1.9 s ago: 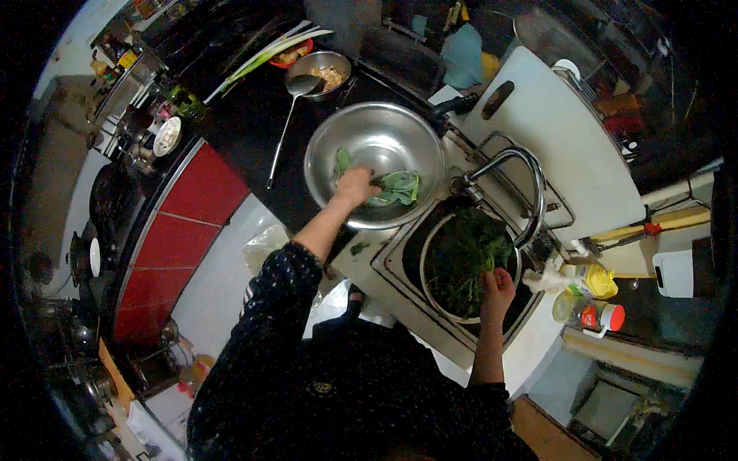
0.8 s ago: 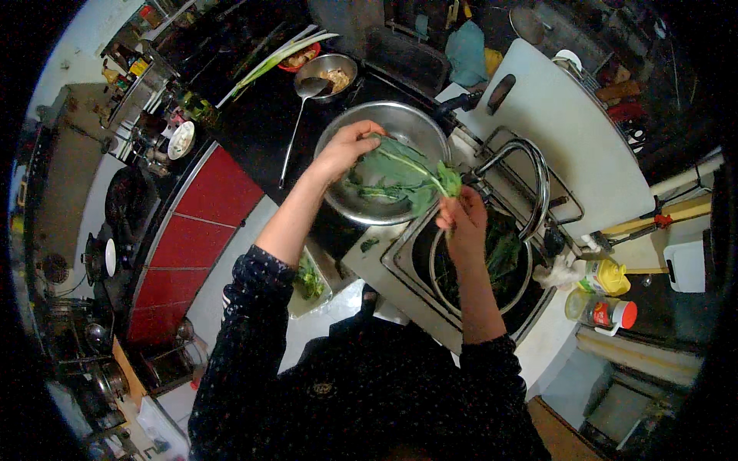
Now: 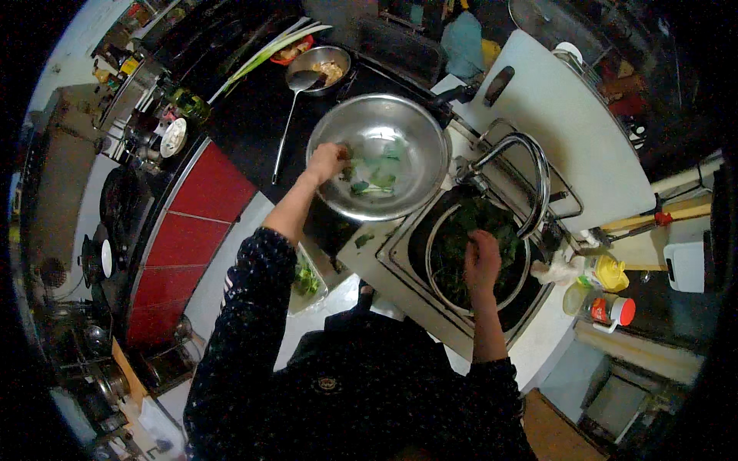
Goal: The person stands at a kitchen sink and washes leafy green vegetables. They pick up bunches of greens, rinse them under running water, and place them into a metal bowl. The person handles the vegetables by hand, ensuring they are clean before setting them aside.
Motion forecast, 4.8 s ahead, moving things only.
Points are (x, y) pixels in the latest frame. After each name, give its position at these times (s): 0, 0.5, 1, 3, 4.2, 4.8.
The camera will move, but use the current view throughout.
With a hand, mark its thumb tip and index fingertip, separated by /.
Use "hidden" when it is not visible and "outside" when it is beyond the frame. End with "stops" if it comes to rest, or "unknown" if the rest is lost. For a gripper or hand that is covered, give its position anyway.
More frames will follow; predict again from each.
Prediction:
shiny steel basin: (378, 157) (378, 157) (378, 157) (367, 162) (359, 129) (380, 135)
thick-stemmed leafy stalk: (374, 175) (439, 183) hidden hidden hidden hidden
small leaf scraps: (343, 158) (343, 158) (343, 158) (287, 270) hidden hidden
left hand: (348, 164)/(349, 160) (393, 194)/(394, 184) (379, 187)/(380, 185) (289, 272)/(287, 260) (283, 247)/(282, 241) (367, 243)/(361, 221)
right hand: (470, 245)/(472, 234) (436, 193)/(431, 194) (485, 261)/(492, 255) (408, 217)/(406, 208) (410, 180)/(410, 175) (407, 174)/(411, 175)

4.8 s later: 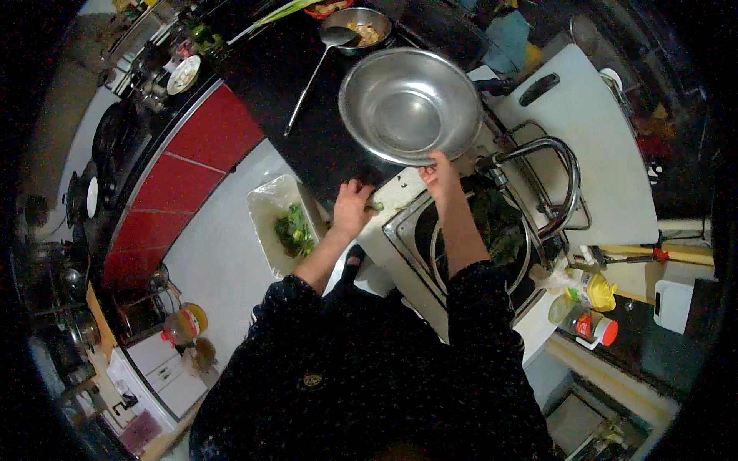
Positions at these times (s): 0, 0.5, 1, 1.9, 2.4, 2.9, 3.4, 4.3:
bunch of leafy greens: (492, 230) (492, 230) (492, 230) (492, 250) (507, 249) (504, 243) (504, 245) (522, 249)
left hand: (373, 213)/(371, 190) (391, 199)/(401, 178) (389, 211)/(398, 200) (427, 246)/(435, 228) (462, 242)/(470, 221) (456, 244)/(468, 222) (464, 236)/(451, 205) (491, 267)/(508, 243)
right hand: (429, 151)/(433, 153) (443, 170)/(437, 173) (472, 259)/(473, 252) (482, 254)/(501, 243) (471, 248)/(486, 230) (468, 247)/(482, 230) (481, 244)/(500, 236) (507, 253)/(515, 244)

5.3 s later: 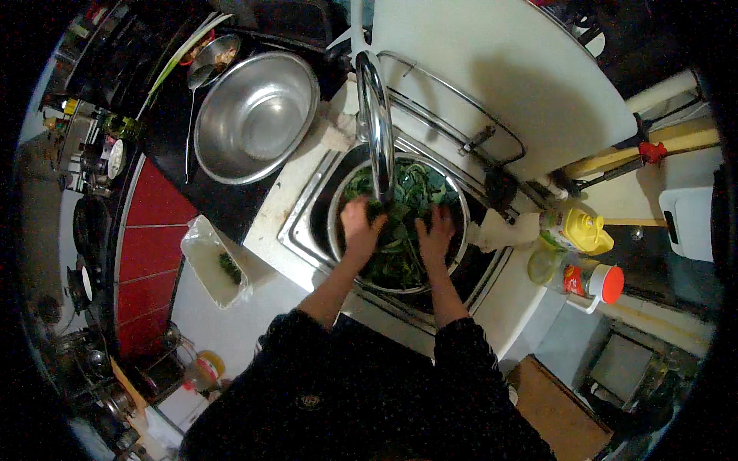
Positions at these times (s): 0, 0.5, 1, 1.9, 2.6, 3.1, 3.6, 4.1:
left hand: (384, 217)/(365, 199) (388, 221)/(371, 202) (399, 246)/(401, 212) (391, 220)/(378, 196) (395, 219)/(383, 200) (385, 226)/(384, 203) (392, 232)/(388, 207) (359, 217)/(363, 203)
right hand: (416, 219)/(437, 204) (417, 222)/(421, 213) (432, 224)/(440, 211) (403, 218)/(413, 197) (411, 221)/(438, 199) (413, 218)/(425, 190) (394, 223)/(398, 196) (400, 224)/(395, 212)

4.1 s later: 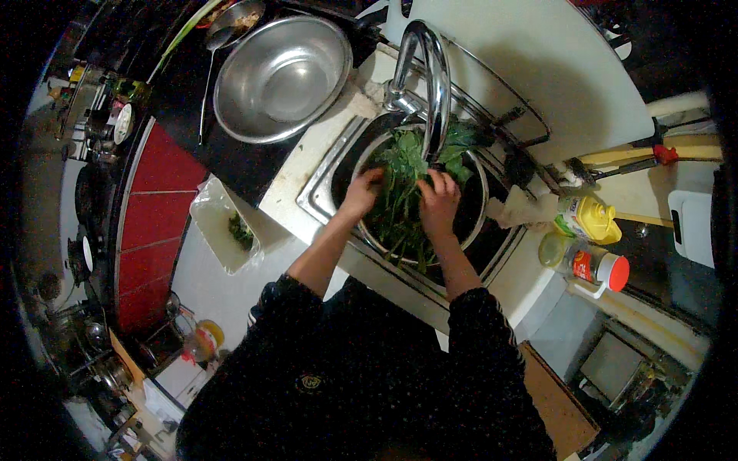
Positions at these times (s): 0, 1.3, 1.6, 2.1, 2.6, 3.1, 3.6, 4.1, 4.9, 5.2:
shiny steel basin: (283, 80) (283, 80) (283, 80) (283, 80) (270, 57) (260, 45) stops
steel basin of greens and water: (420, 194) (421, 201) (398, 201) (346, 195) (300, 175) (247, 168) stops
bunch of leafy greens: (409, 191) (420, 198) (397, 198) (340, 192) (292, 170) (254, 158) (251, 164) stops
left hand: (379, 187)/(384, 173) (359, 185)/(354, 169) (330, 184)/(323, 169) (272, 147)/(274, 149) (234, 98)/(235, 100) (281, 172)/(271, 146) (297, 208)/(289, 173) (296, 206)/(286, 172) (295, 201)/(290, 170) (295, 204)/(292, 173)
right hand: (420, 196)/(415, 184) (471, 230)/(478, 232) (453, 230)/(460, 232) (408, 233)/(417, 225) (354, 216)/(364, 211) (297, 207)/(303, 212) (254, 145)/(253, 143) (260, 151)/(258, 150) (217, 173)/(217, 166) (234, 152)/(225, 146)

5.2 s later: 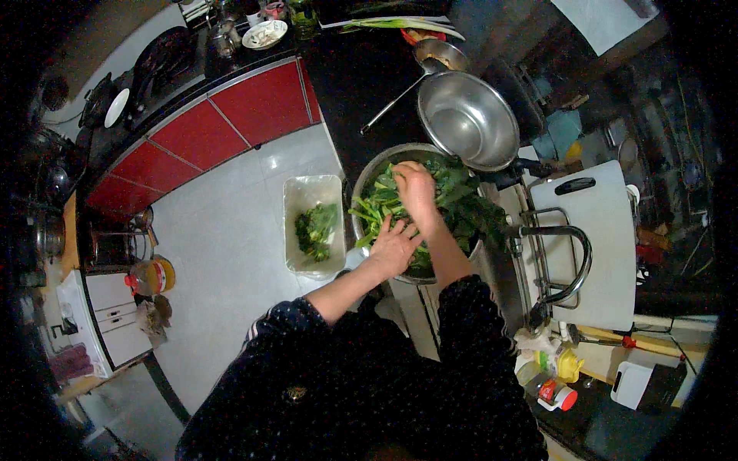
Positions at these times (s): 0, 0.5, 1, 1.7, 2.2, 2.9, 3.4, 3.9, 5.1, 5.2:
single green leaf: hidden hidden hidden hidden hidden hidden (415, 181) (456, 170) (457, 146) (457, 146)
left hand: (409, 258)/(422, 234) (419, 229)/(420, 205) (428, 233)/(422, 205) (426, 228)/(420, 202) (425, 231)/(417, 210) (422, 247)/(423, 218) (421, 248)/(423, 213) (416, 243)/(420, 209) (414, 260)/(422, 232) (414, 259)/(422, 232)
right hand: (394, 182)/(391, 170) (430, 167)/(429, 160) (414, 176)/(418, 177) (416, 174)/(411, 163) (409, 185)/(408, 178) (411, 176)/(410, 173) (418, 178)/(414, 176) (474, 152)/(465, 141) (407, 190)/(406, 183) (396, 208)/(395, 203)

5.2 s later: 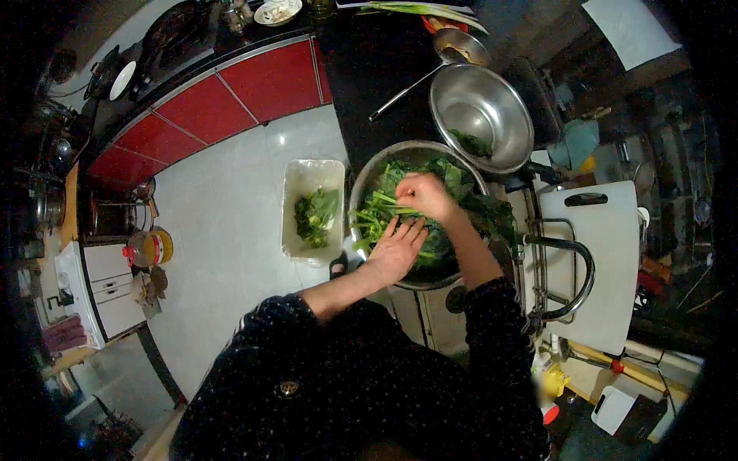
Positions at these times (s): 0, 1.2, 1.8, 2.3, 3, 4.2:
long leafy stalk: hidden hidden hidden hidden (415, 176) (514, 148)
left hand: (413, 256)/(424, 229) (401, 213)/(401, 204) (396, 200)/(395, 179) (396, 205)/(395, 187) (400, 214)/(408, 197) (397, 222)/(405, 215)
right hand: (400, 202)/(400, 196) (416, 187)/(427, 189) (402, 172)/(407, 160) (404, 175)/(414, 170) (420, 184)/(413, 164) (518, 136)/(517, 117)

